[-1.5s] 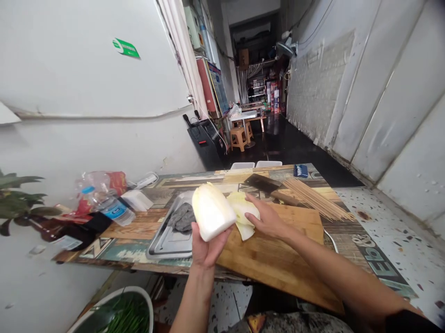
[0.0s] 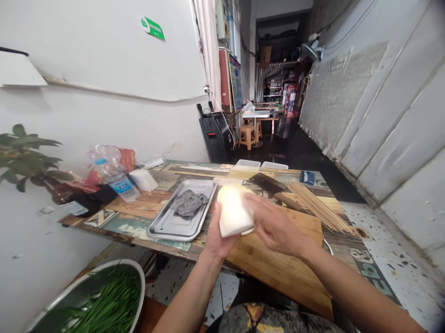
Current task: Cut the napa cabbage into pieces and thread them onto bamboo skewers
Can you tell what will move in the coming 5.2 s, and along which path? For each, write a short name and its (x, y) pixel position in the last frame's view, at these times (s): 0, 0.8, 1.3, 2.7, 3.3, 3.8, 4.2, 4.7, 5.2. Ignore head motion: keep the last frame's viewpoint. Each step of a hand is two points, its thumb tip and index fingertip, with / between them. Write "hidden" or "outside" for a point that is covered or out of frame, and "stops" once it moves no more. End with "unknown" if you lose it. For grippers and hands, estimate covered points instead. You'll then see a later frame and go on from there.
napa cabbage head: (234, 211) (236, 215) (234, 214) (283, 204) (283, 210) (292, 228) (281, 210) (241, 211) (238, 214)
napa cabbage leaf: hidden hidden (244, 205) (248, 194) (248, 194) (248, 194) hidden hidden hidden
napa cabbage leaf: hidden hidden hidden hidden hidden (240, 182) (248, 202) hidden hidden
left hand: (219, 201)/(234, 194) (220, 203)/(239, 199) (220, 205)/(231, 199) (275, 213)/(277, 195) (273, 216)/(278, 206) (238, 189)/(234, 186) (255, 206)/(247, 195) (228, 203)/(245, 204) (225, 204)/(240, 204)
right hand: (257, 222)/(241, 200) (245, 228)/(238, 213) (250, 210)/(238, 191) (292, 196)/(273, 195) (290, 207)/(276, 204) (301, 225)/(290, 224) (288, 209)/(278, 204) (244, 233)/(242, 198) (253, 208)/(245, 202)

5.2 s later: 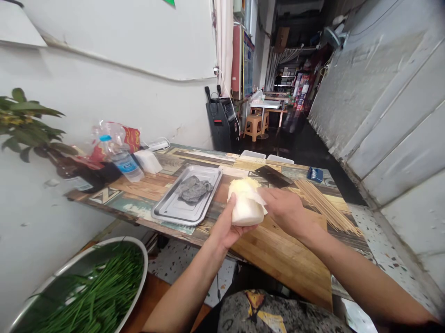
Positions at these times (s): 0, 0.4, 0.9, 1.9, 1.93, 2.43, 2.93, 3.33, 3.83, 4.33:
napa cabbage head: (246, 205) (243, 215) (230, 212) (248, 221) (247, 219) (230, 212) (248, 215) (240, 228) (242, 209) (251, 221)
napa cabbage leaf: (251, 191) (272, 173) (256, 194) hidden hidden hidden hidden hidden hidden hidden
napa cabbage leaf: hidden hidden hidden (258, 191) (260, 191) (257, 193) (269, 186) hidden hidden hidden
napa cabbage leaf: hidden hidden hidden hidden hidden hidden hidden (274, 164) (266, 187) (266, 187)
left hand: (234, 194)/(248, 196) (231, 203)/(245, 202) (223, 208)/(238, 200) (235, 202)/(252, 204) (235, 204)/(253, 205) (217, 204)/(232, 198) (233, 208)/(247, 201) (225, 222)/(253, 213) (229, 206)/(243, 198) (242, 208)/(253, 200)
right hand: (263, 201)/(255, 194) (291, 164)/(287, 167) (260, 197)/(271, 183) (279, 200)/(267, 190) (281, 191)/(271, 185) (265, 192)/(267, 186) (261, 225)/(253, 206) (289, 156)/(282, 163) (253, 233)/(249, 193) (266, 222)/(255, 203)

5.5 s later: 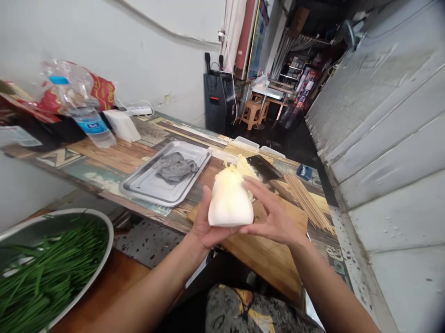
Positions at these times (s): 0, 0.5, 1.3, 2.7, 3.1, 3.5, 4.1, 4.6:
napa cabbage head: (230, 198) (240, 202) (226, 222) (236, 212) (223, 217) (224, 213) (227, 216) (219, 217)
napa cabbage leaf: hidden hidden (270, 151) (255, 172) (255, 172) hidden hidden hidden
napa cabbage leaf: hidden hidden hidden (251, 189) (268, 152) (250, 172) (266, 172) hidden
napa cabbage leaf: hidden hidden hidden hidden hidden hidden (243, 199) (265, 156)
left hand: (207, 185)/(236, 183) (219, 181)/(250, 184) (217, 201)/(243, 206) (227, 210)/(243, 199) (208, 214)/(228, 202) (211, 209)/(223, 193) (216, 208)/(235, 197) (201, 203)/(232, 205)
right hand: (242, 240)/(240, 184) (252, 236)/(255, 190) (290, 149)/(287, 145) (272, 201)/(263, 190) (278, 160)/(274, 156) (261, 175)/(266, 183) (250, 216)/(242, 200) (278, 162)/(276, 157)

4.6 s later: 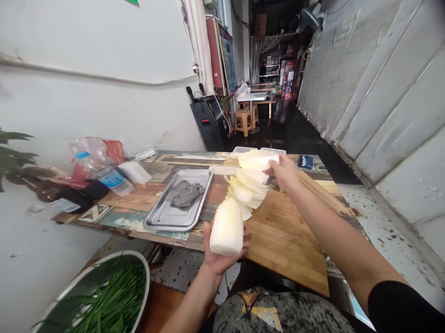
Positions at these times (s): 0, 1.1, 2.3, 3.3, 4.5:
napa cabbage head: (227, 228) (237, 220) (231, 216) (233, 218) (243, 214)
napa cabbage leaf: (258, 160) (254, 176) hidden hidden hidden
napa cabbage leaf: hidden (248, 202) (254, 177) hidden hidden
left hand: (208, 220)/(238, 214) (220, 210)/(242, 206) (212, 206)/(237, 202) (220, 208)/(238, 202) (229, 200)/(248, 195)
right hand: (270, 162)/(269, 158) (261, 214)/(252, 206) (240, 244)/(233, 209) (267, 173)/(271, 175) (257, 233)/(245, 210)

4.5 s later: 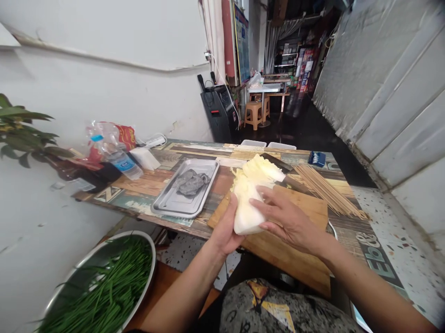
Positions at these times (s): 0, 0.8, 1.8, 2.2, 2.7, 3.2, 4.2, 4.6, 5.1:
napa cabbage head: (248, 207) (242, 212) (243, 208) (243, 213) (237, 206) (249, 206) (245, 215) (258, 206) (257, 212)
napa cabbage leaf: hidden (269, 161) (268, 170) hidden hidden hidden hidden hidden hidden
napa cabbage leaf: hidden hidden hidden (274, 169) (263, 168) (270, 169) hidden hidden hidden
left hand: (234, 191)/(254, 189) (230, 203)/(246, 199) (229, 196)/(248, 192) (232, 205)/(254, 202) (216, 193)/(247, 192) (237, 196)/(258, 201) (231, 210)/(253, 201) (241, 193)/(263, 195) (246, 199)/(263, 203)
right hand: (261, 227)/(250, 203) (279, 156)/(275, 153) (249, 240)/(243, 194) (295, 158)/(284, 160) (266, 188)/(272, 168) (261, 230)/(254, 198) (276, 170)/(279, 172) (264, 239)/(265, 187) (272, 222)/(266, 199)

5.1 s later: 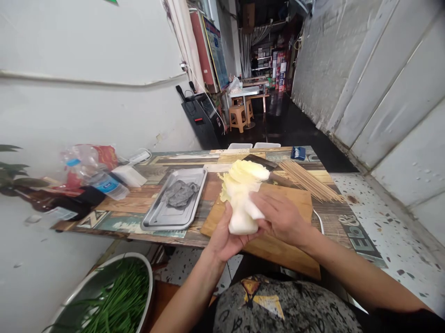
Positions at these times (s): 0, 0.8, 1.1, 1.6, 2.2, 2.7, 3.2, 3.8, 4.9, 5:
napa cabbage head: (242, 212) (226, 206) (237, 208) (238, 215) (234, 203) (246, 210) (246, 222) (233, 209) (239, 222) (229, 222)
napa cabbage leaf: (250, 203) (247, 171) (251, 171) hidden hidden hidden hidden hidden hidden hidden
napa cabbage leaf: hidden hidden hidden (266, 169) (251, 169) (251, 169) (251, 169) hidden hidden hidden
napa cabbage leaf: hidden hidden hidden hidden hidden hidden (270, 178) (252, 171) (243, 169) hidden
napa cabbage leaf: hidden hidden hidden hidden hidden hidden hidden hidden (270, 167) (266, 155)
left hand: (231, 201)/(248, 202) (213, 203)/(231, 200) (226, 201)/(243, 198) (229, 214)/(245, 202) (225, 197)/(238, 195) (243, 206)/(252, 199) (237, 209)/(252, 207) (222, 203)/(235, 197) (228, 215)/(253, 213) (218, 213)/(245, 207)
right hand: (255, 219)/(248, 198) (259, 162)/(263, 172) (242, 233)/(237, 192) (283, 155)/(274, 169) (253, 196)/(254, 175) (257, 232)/(248, 203) (280, 170)/(276, 175) (265, 168)/(266, 177) (274, 153)/(273, 161) (270, 148)/(268, 152)

